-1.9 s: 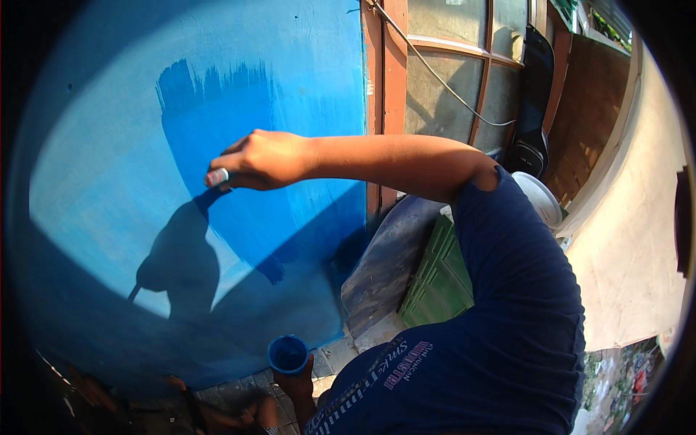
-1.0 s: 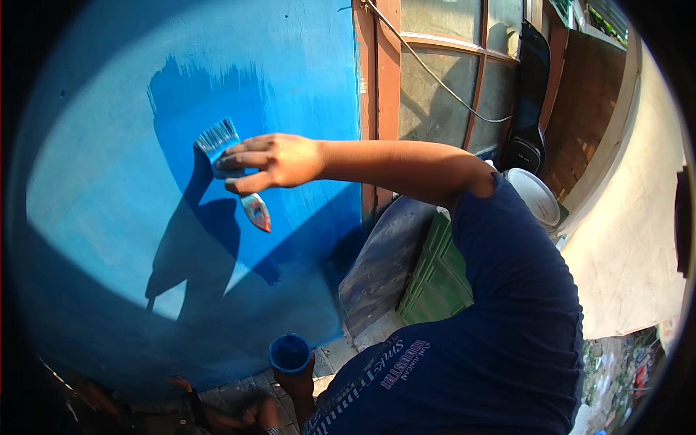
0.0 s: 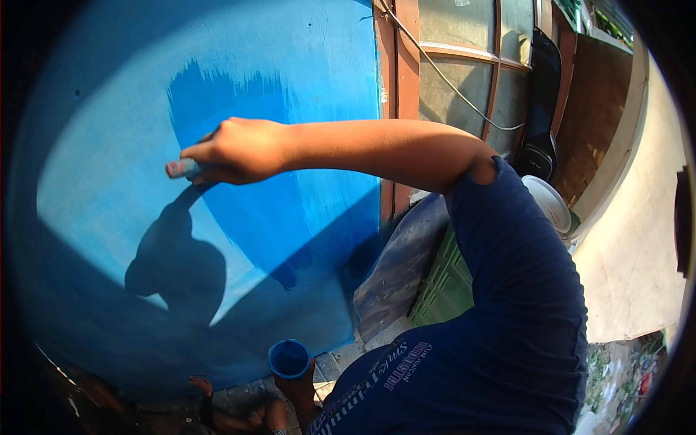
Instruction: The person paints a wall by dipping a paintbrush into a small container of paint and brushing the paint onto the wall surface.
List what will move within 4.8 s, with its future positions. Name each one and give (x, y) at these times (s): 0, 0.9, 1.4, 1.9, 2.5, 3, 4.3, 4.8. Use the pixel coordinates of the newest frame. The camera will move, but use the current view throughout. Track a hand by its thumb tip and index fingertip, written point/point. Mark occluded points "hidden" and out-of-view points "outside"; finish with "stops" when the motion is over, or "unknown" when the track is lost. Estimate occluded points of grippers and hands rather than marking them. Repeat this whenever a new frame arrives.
paint-covered flat paintbrush: (191, 169) (275, 170) (272, 136) (287, 108) (303, 148) (322, 142) (343, 320) (462, 399)
small blue paint cup: (289, 359) (304, 360) (321, 370) (323, 359) (316, 338) (333, 294) (260, 343) (275, 348)
left hand: (313, 361)/(281, 354) (328, 359)/(294, 355) (345, 363)/(310, 366) (343, 356)/(308, 355) (341, 337)/(304, 337) (360, 300)/(318, 288) (278, 358)/(255, 330) (292, 367)/(277, 334)
right hand: (202, 184)/(190, 169) (288, 172)/(273, 177) (284, 132)/(265, 138) (295, 115)/(275, 108) (316, 160)/(301, 157) (325, 156)/(321, 150) (335, 326)/(336, 320) (454, 405)/(457, 403)

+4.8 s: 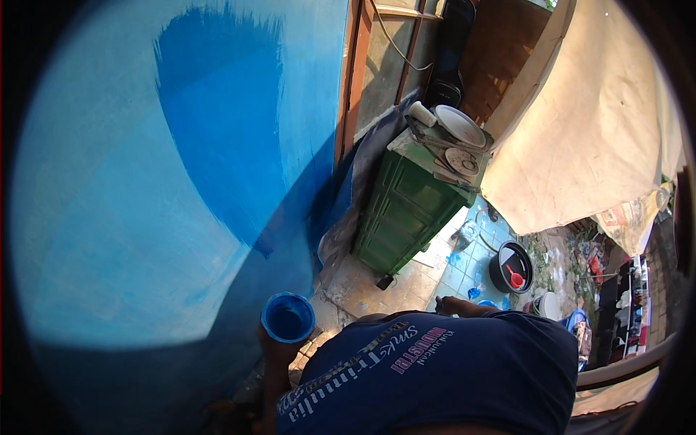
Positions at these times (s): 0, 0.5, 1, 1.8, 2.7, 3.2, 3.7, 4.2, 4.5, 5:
paint-covered flat paintbrush: (439, 303) (413, 298) (417, 314) (411, 305) (301, 307) (278, 325) (280, 318) (287, 307) (285, 307) (276, 315)
small blue paint cup: (288, 319) (313, 334) (346, 346) (353, 352) (252, 315) (265, 313) (270, 317) (258, 309) (249, 304) (240, 304)
left hand: (312, 328)/(283, 304) (339, 341)/(311, 321) (374, 356)/(347, 340) (372, 364)/(338, 345) (274, 330)/(251, 301) (288, 332)/(264, 295) (294, 330)/(268, 295) (281, 325)/(256, 292) (272, 323)/(249, 288) (264, 323)/(240, 290)
right hand: (435, 311)/(436, 308) (408, 299)/(410, 303) (418, 313)/(413, 311) (417, 307)/(414, 294) (304, 318)/(297, 301) (279, 336)/(276, 315) (276, 328)/(279, 310) (278, 321)/(278, 305) (276, 315)/(277, 302) (277, 324)/(273, 310)

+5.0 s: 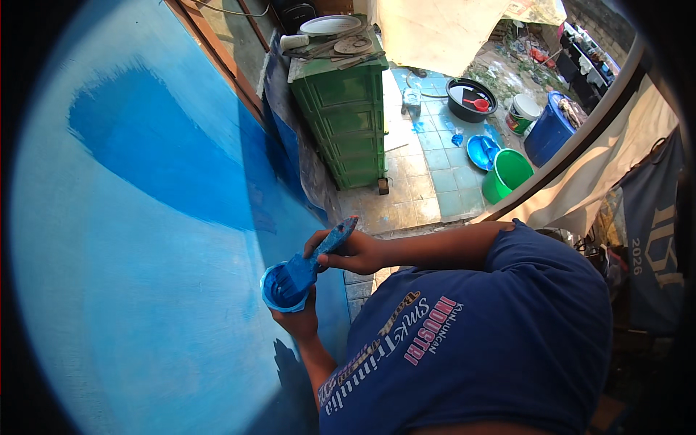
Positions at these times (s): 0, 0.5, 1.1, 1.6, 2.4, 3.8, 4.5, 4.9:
paint-covered flat paintbrush: (313, 259) (173, 153) (288, 226) (209, 200) (193, 203) (169, 208) (229, 239) (208, 177)
small blue paint cup: (285, 287) (298, 298) (302, 318) (304, 318) (305, 318) (305, 330) stops
left hand: (315, 283)/(275, 276) (326, 296)/(288, 290) (329, 314)/(297, 311) (332, 316)/(299, 311) (330, 317)/(300, 310) (333, 325)/(298, 320) stops
right hand: (320, 264)/(308, 259) (174, 156)/(160, 149) (282, 227)/(279, 227) (210, 200)/(204, 196) (192, 198)/(184, 202) (155, 205)/(150, 217) (220, 237)/(216, 247) (210, 171)/(204, 178)

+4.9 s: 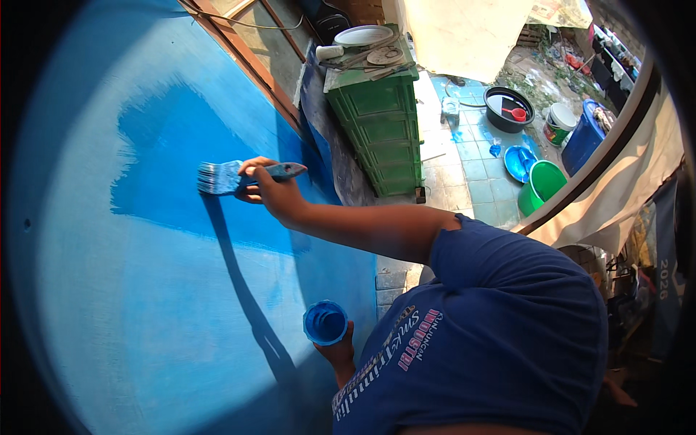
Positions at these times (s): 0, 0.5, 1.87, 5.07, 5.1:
paint-covered flat paintbrush: (246, 175) (175, 142) (175, 154) (344, 205) (343, 200)
small blue paint cup: (325, 323) (325, 321) (337, 315) (350, 314) (348, 315)
left hand: (352, 320)/(322, 313) (352, 320)/(320, 311) (361, 313)/(330, 306) (372, 310)/(341, 306) (371, 313)/(341, 308)
right hand: (248, 170)/(242, 175) (169, 134)/(162, 146) (189, 146)/(175, 146) (334, 177)/(337, 189) (337, 175)/(340, 191)

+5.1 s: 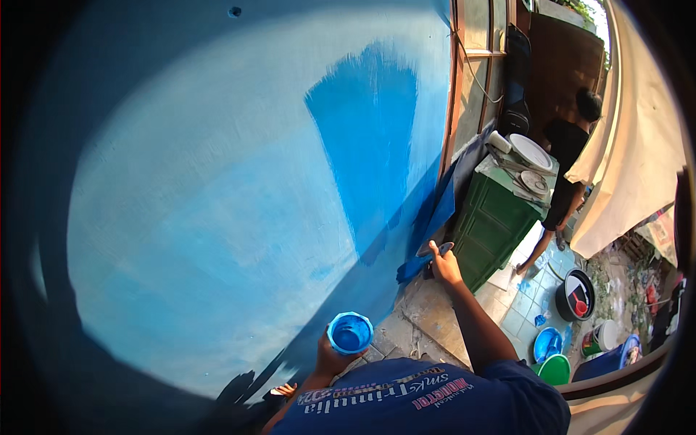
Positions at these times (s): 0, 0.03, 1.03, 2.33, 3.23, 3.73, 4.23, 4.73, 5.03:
paint-covered flat paintbrush: (423, 260) (424, 255) (412, 134) (398, 272) (400, 219) (391, 239) (404, 229) (408, 258) (416, 180)
small blue paint cup: (349, 334) (349, 333) (344, 339) (337, 349) (333, 338) (327, 344) (324, 344) (355, 320) (373, 303)
left hand: (367, 346)/(350, 323) (366, 347)/(349, 324) (362, 355)/(345, 328) (358, 364)/(342, 338) (357, 353)/(340, 325) (353, 360)/(337, 332) (352, 361)/(335, 335) (382, 338)/(362, 312) (404, 315)/(380, 289)
right hand: (436, 235)/(428, 245) (438, 236)/(427, 248) (418, 128)/(407, 119) (405, 266)/(403, 263) (406, 222)/(402, 210) (396, 241)/(393, 228) (405, 222)/(403, 218) (413, 253)/(411, 254) (421, 176)/(414, 167)

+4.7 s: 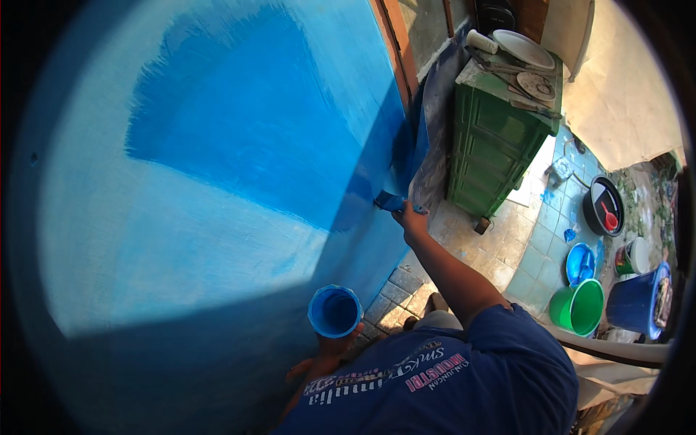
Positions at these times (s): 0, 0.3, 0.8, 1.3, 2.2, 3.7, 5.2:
paint-covered flat paintbrush: (399, 204) (362, 132) (367, 189) (395, 210) (358, 96) (374, 87) (371, 65)
small blue paint cup: (335, 311) (343, 296) (350, 290) (344, 273) (347, 252) (357, 248) (348, 248)
left hand: (365, 327)/(343, 297) (379, 306)/(352, 274) (385, 301)/(357, 269) (380, 290)/(356, 258) (376, 269)/(354, 234) (385, 268)/(360, 230) (369, 270)/(351, 233)
right hand: (403, 199)/(402, 198) (365, 126)/(357, 114) (366, 182)/(364, 176) (398, 204)/(397, 202) (360, 85)/(350, 79) (382, 81)/(372, 74) (364, 55)/(361, 58)

